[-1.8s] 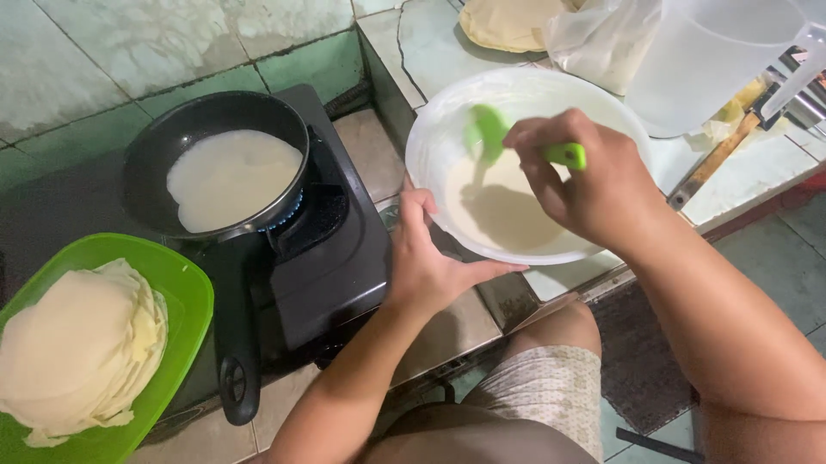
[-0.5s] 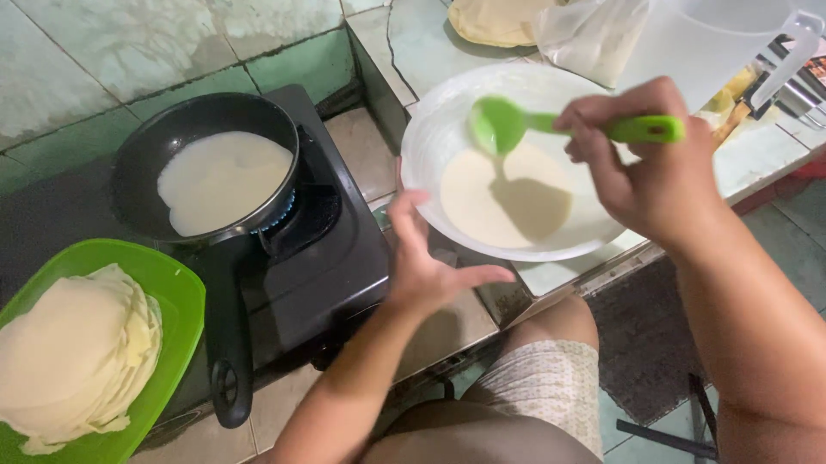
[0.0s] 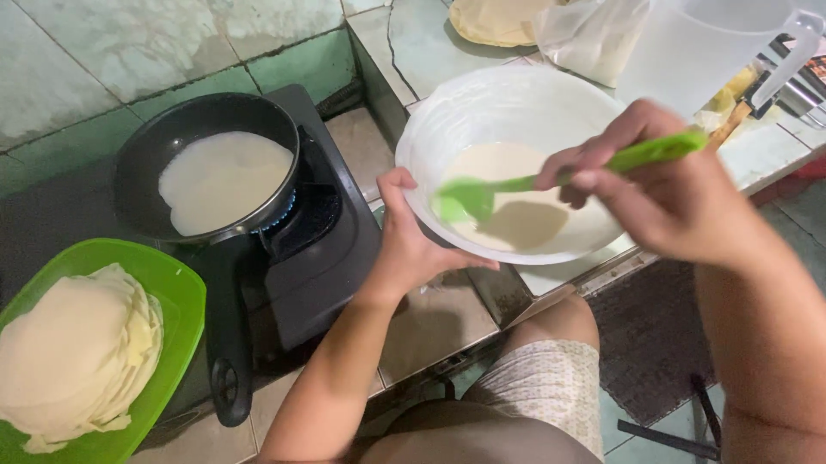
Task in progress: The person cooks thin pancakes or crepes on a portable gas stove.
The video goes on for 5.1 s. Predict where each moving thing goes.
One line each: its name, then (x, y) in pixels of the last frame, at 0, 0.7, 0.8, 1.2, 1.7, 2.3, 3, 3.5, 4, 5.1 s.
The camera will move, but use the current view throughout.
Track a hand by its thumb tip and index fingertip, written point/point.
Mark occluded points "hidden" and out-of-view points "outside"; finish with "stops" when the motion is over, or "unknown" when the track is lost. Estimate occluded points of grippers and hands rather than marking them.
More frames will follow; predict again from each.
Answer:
white plastic mixing bowl: (514, 165) (520, 164) (521, 164) (515, 163) (461, 182) (419, 177) (427, 185) (430, 188) (439, 188) (432, 182)
green plastic ladle: (549, 178) (558, 126) (566, 134) (567, 119) (517, 143) (542, 157) (548, 106) (542, 175) (489, 158) (550, 135)
left hand: (494, 260)/(414, 180) (494, 256)/(416, 185) (494, 256)/(416, 186) (494, 256)/(413, 193) (455, 286)/(367, 236) (448, 273)/(347, 252) (451, 280)/(345, 252) (448, 293)/(344, 254) (455, 299)/(354, 255) (449, 293)/(349, 253)
right hand: (586, 168)/(594, 159) (584, 80)/(609, 64) (590, 85)/(613, 68) (592, 84)/(622, 71) (559, 101)/(577, 76) (573, 138)/(591, 132) (635, 58)/(652, 50) (626, 224)/(579, 189) (514, 161)/(522, 157) (575, 88)/(593, 79)

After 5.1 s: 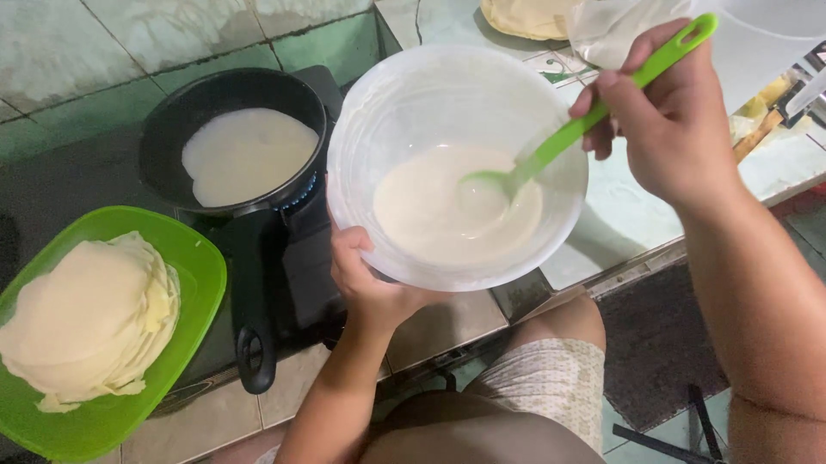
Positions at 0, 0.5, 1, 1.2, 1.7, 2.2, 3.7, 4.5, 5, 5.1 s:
white plastic mixing bowl: (457, 169) (469, 171) (469, 168) (469, 170) (467, 167) (459, 156) (496, 109) (507, 74) stops
green plastic ladle: (574, 129) (551, 131) (577, 123) (567, 138) (558, 130) (575, 132) (632, 62) (570, 85) (494, 114) (494, 114)
left hand: (466, 279)/(371, 235) (472, 279)/(376, 233) (470, 278)/(375, 234) (470, 280)/(378, 234) (471, 279)/(375, 232) (472, 263)/(377, 227) (514, 192)/(429, 145) (467, 265)/(457, 257) (188, 435)/(167, 439) outside
right hand: (603, 82)/(623, 74) (597, 88)/(618, 75) (616, 77)/(635, 62) (599, 92)/(615, 77) (607, 83)/(631, 67) (611, 117)/(639, 104) (633, 9)/outside (654, 32)/(634, 45) unknown

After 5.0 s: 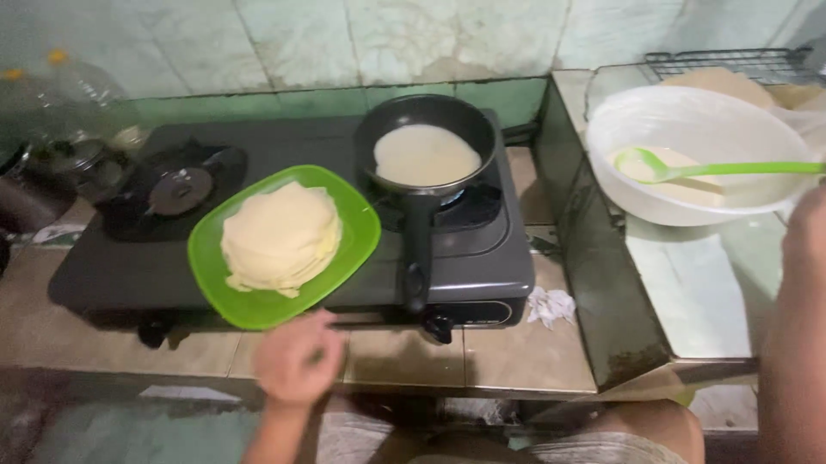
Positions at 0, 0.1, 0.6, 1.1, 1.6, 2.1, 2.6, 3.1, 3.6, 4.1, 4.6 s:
thin cooked crepe: (277, 227) (277, 227) (277, 227) (277, 227) (279, 212) (283, 214) (280, 208) (272, 203) (292, 159) (274, 148) (254, 165)
left hand: (341, 327)/(332, 321) (281, 308)/(265, 302) (220, 241)/(208, 218) (207, 236)/(201, 218) (209, 229)/(207, 215) (222, 236)/(221, 215) (233, 215)/(234, 210) (240, 219)/(237, 195) (252, 144)/(248, 133) (217, 112)/(225, 100) (191, 155)/(201, 147)

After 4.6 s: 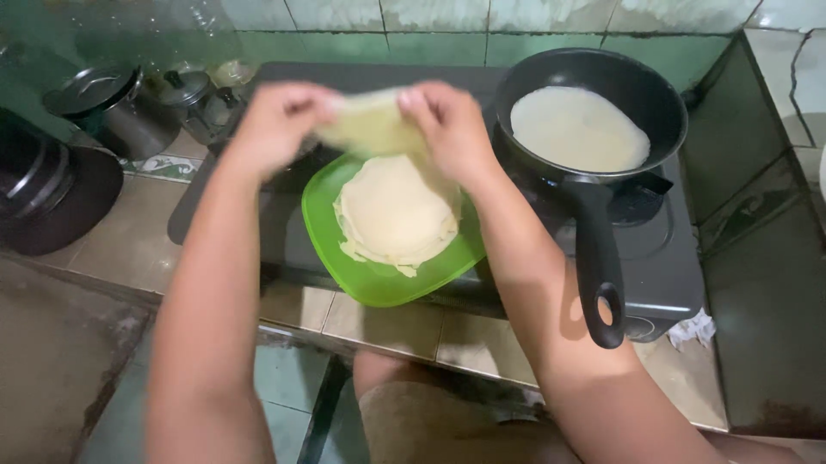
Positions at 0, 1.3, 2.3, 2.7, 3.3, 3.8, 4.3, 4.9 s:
thin cooked crepe: (372, 125) (406, 197) (402, 195) (398, 194) (334, 174) (391, 185) (398, 194) (395, 194)
left hand: (330, 113)/(339, 103) (434, 152)/(447, 145) (424, 157)/(432, 137) (417, 150)/(412, 144) (312, 116)/(314, 109) (396, 127)/(398, 122) (424, 138)/(423, 138) (405, 148)/(403, 141)
right hand: (404, 96)/(407, 108) (458, 196)/(485, 169) (448, 183)/(456, 173) (444, 174)/(451, 175) (359, 163)/(364, 160) (436, 159)/(440, 162) (457, 177)/(461, 168) (443, 202)/(449, 189)

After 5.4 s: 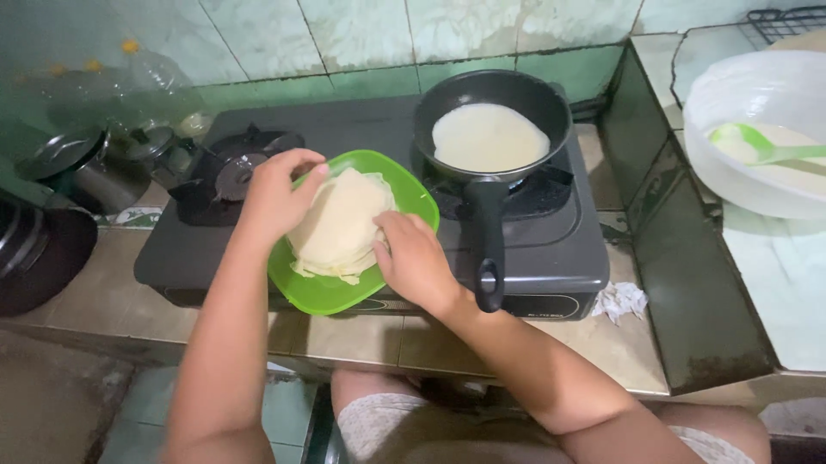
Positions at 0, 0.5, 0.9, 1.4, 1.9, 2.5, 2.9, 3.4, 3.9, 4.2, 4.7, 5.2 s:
white plastic mixing bowl: (764, 135) (764, 135) (764, 135) (764, 135) (782, 149) (783, 150) (767, 146) (774, 148) (766, 141) stops
green plastic ladle: (774, 151) (774, 151) (774, 151) (774, 151) outside outside outside outside outside outside outside outside
left hand: (325, 178)/(322, 165) (508, 397)/(493, 390) (760, 206)/(770, 171) (787, 127)/(802, 92) (774, 130)/(786, 83) (793, 166)/(772, 91) (798, 188)/(778, 96) (795, 183)/(778, 99) (795, 179)/(779, 102) (794, 175)/(777, 104) (790, 175)/(784, 111) (785, 175)/(782, 113)
right hand: (377, 246)/(378, 223) (550, 388)/(543, 371) outside outside outside outside outside outside outside outside outside outside

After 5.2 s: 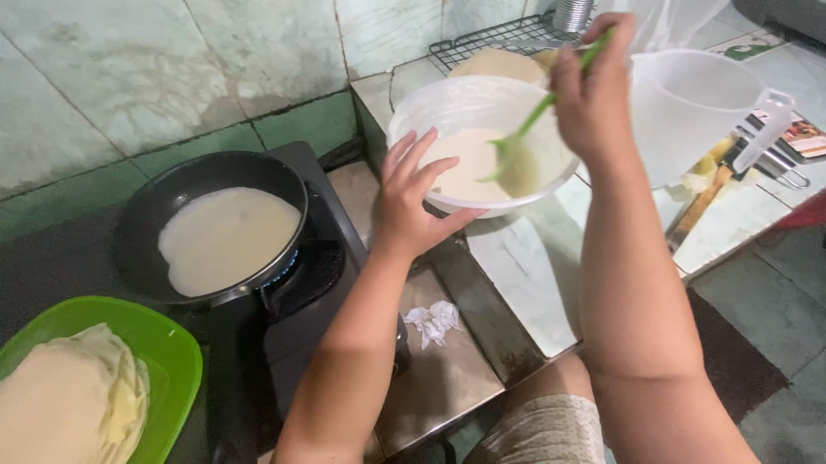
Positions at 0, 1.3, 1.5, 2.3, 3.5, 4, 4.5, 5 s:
green plastic ladle: (542, 107) (558, 121) (538, 107) (541, 83) (551, 120) (508, 122) (547, 78) (525, 114)
left hand: (480, 207)/(454, 161) (474, 208)/(450, 166) (473, 207)/(451, 166) (475, 206)/(434, 137) (478, 207)/(441, 147) (476, 206)/(441, 146) (477, 208)/(433, 139) (477, 208)/(431, 140)
right hand: (573, 58)/(592, 42) (595, 54)/(611, 39) (567, 52)/(588, 37) (598, 37)/(611, 38) (569, 50)/(589, 46) (550, 72)/(561, 71) (595, 38)/(608, 41) (510, 64)/(529, 41)

